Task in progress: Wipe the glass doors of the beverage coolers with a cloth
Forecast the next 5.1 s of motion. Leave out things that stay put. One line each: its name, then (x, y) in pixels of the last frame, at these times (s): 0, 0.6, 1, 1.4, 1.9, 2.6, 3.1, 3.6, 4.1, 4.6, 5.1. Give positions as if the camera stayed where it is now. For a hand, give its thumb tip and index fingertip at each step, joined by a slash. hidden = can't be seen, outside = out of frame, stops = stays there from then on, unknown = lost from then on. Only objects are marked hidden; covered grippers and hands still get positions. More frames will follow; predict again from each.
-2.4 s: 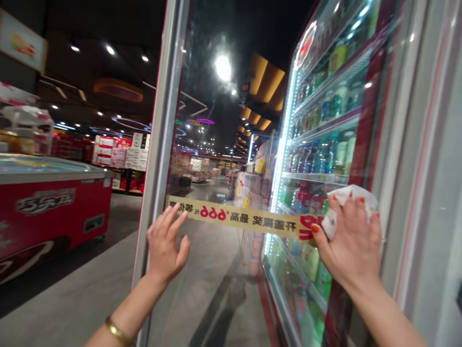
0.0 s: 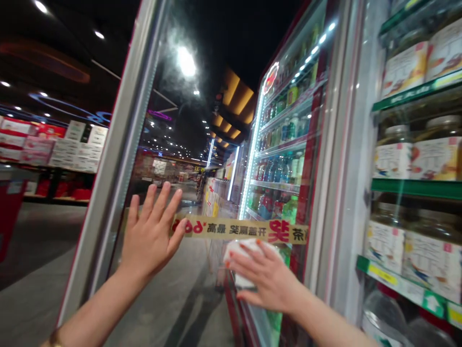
white cloth: (250, 262) (309, 197) (313, 179) (298, 173) (269, 245) (279, 327) (254, 250) (225, 166) (155, 220) (154, 267) (239, 307)
left hand: (183, 219)/(180, 191) (187, 222)/(181, 192) (189, 223)/(180, 191) (189, 223)/(180, 191) (183, 221)/(179, 192) (184, 222)/(179, 193) (178, 228)/(173, 201) (157, 288)/(145, 266) (142, 305)/(113, 297) (137, 296)/(115, 278) (180, 265)/(179, 241)
right hand: (241, 274)/(233, 245) (273, 216)/(291, 192) (278, 192)/(298, 170) (266, 195)/(277, 170) (244, 269)/(259, 244) (241, 340)/(257, 314) unknown

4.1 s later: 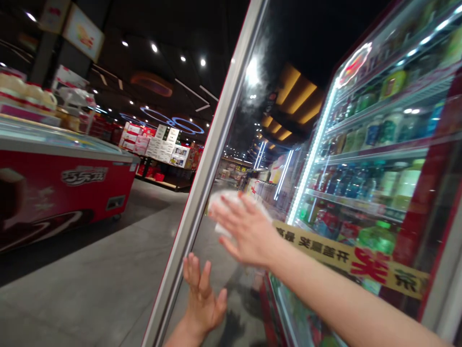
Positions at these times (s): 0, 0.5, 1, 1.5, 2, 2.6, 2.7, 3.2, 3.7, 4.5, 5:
white cloth: (235, 212) (229, 252) (311, 333) (386, 321) (340, 257) (232, 222) (239, 234) (267, 299) (246, 312) (315, 332) outside
left hand: (218, 282)/(208, 267) (216, 273)/(210, 253) (249, 260)/(255, 237) (247, 259)/(255, 238) (230, 275)/(215, 238) (215, 272)/(207, 233) (228, 253)/(219, 217) (267, 298)/(281, 273) (260, 316)/(272, 291) (314, 335)/(332, 313) outside/(356, 343)
right hand: (228, 229)/(220, 204) (222, 269)/(213, 239) (293, 337)/(292, 303) (329, 313)/(351, 289) (288, 267)/(304, 242) (219, 238)/(216, 206) (223, 257)/(218, 221) (342, 324)/(363, 305) (337, 321)/(355, 301) (348, 333)/(375, 319) outside

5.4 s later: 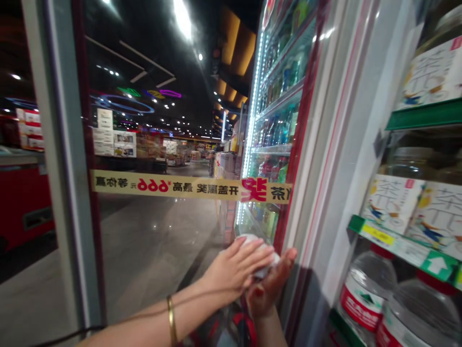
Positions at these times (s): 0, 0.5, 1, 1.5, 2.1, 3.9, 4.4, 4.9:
white cloth: (257, 255) (200, 269) (136, 298) (118, 236) (189, 239) (246, 239) (263, 247) (238, 228)
left hand: (253, 267)/(267, 246) (202, 271)/(207, 246) (163, 286)/(153, 265) (158, 239)/(136, 217) (191, 251)/(186, 225) (141, 260)/(130, 241) (143, 255)/(131, 234) (150, 247)/(140, 226)

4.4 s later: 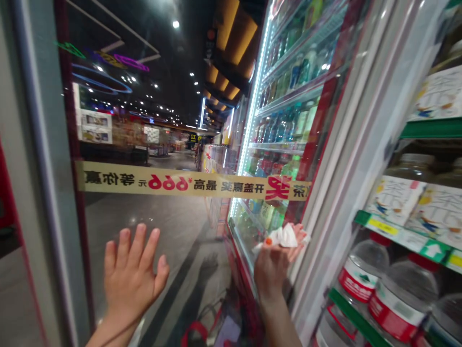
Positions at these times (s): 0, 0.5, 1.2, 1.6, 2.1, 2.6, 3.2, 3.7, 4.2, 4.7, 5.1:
white cloth: (284, 240) (264, 223) (229, 195) (193, 144) (186, 84) outside (322, 66) (302, 161) (264, 230) (239, 247) (258, 147)
left hand: (162, 255)/(156, 234) (167, 246)/(163, 224) (141, 198)/(125, 170) (151, 161)/(130, 123) (133, 94)/(96, 37) (141, 103)/(91, 37) (159, 110)/(141, 58) (162, 203)/(150, 171) (163, 207)/(152, 177) (165, 204)/(156, 175) (155, 205)/(125, 179)

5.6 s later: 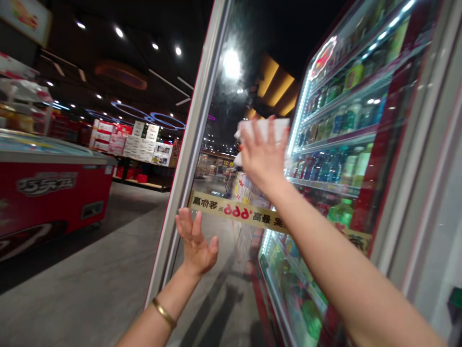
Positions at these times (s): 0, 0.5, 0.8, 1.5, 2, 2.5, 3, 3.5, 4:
white cloth: (263, 141) (325, 211) (297, 306) (331, 275) (340, 268) (335, 275) (312, 281) (315, 279) (310, 309)
left hand: (212, 233)/(197, 214) (225, 235)/(229, 213) stops
right hand: (241, 148)/(239, 127) (291, 213)/(302, 191) (279, 316)/(265, 297) (306, 283)/(309, 259) (314, 271)/(323, 251) (309, 284)/(312, 258) (288, 289)/(287, 264) (293, 288)/(296, 261) (293, 310)/(283, 287)

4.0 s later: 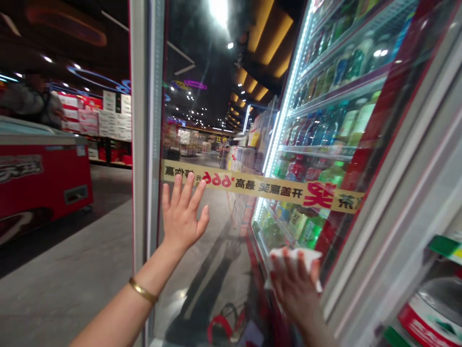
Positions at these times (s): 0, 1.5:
white cloth: (295, 267) (317, 205)
left hand: (207, 206)/(205, 183) (197, 236)/(189, 215)
right hand: (278, 269)/(270, 251) (282, 215)/(289, 191)

